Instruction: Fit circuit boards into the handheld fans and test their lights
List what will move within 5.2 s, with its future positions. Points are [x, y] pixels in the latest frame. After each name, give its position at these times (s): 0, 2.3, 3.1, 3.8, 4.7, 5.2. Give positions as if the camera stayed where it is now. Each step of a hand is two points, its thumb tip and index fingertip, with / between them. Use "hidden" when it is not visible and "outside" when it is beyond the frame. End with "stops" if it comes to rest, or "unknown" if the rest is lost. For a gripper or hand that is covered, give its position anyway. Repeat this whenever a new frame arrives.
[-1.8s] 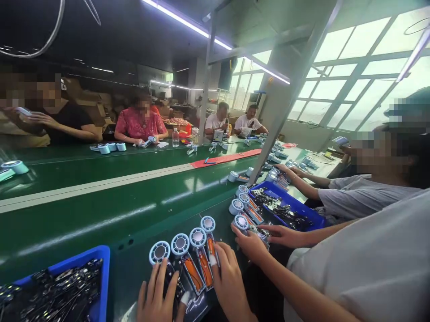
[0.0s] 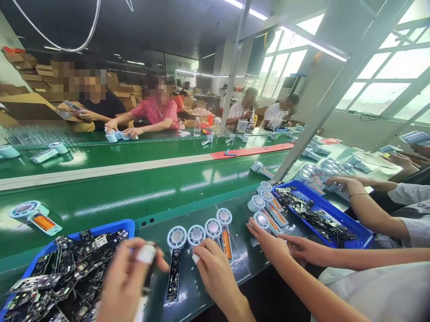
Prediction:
black circuit board: [148, 268] [187, 291] [187, 286] [180, 278] stops
right hand: [204, 258]/[191, 255] [200, 275]/[194, 277] [200, 271]/[192, 271] [206, 268]/[196, 261] [193, 287]/[184, 284] [193, 280]/[187, 280]

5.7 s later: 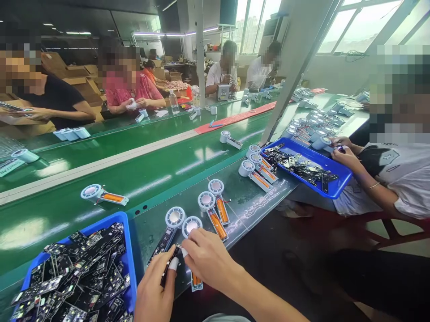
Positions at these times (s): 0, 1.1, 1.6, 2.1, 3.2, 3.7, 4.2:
light blue handheld fan: [193, 248] [193, 248] [193, 248] [193, 248] [193, 248] [193, 248] [187, 253]
black circuit board: [173, 264] [172, 262] [172, 259] [180, 256] hidden hidden [199, 266]
right hand: [188, 248]/[187, 253] [189, 247]/[180, 247] [191, 254]/[178, 252] [190, 252]/[184, 247] unknown

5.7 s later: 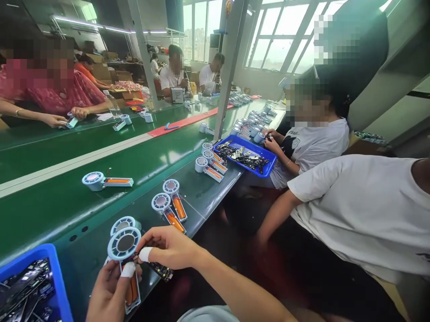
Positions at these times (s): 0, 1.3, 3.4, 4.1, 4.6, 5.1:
black circuit board: [160, 268] [141, 287] hidden hidden hidden [143, 290]
left hand: [140, 263]/[126, 252] [140, 266]/[138, 261] unknown
right hand: [136, 262]/[137, 251] [181, 254]/[181, 253] unknown

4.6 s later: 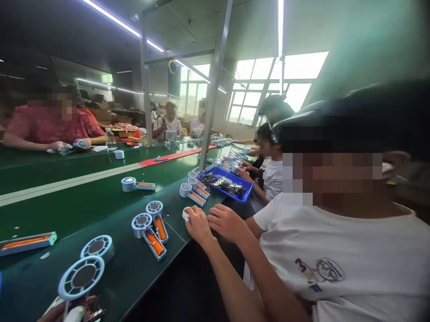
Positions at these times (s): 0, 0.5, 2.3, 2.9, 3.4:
black circuit board: hidden [105, 319] outside [128, 298] [127, 297]

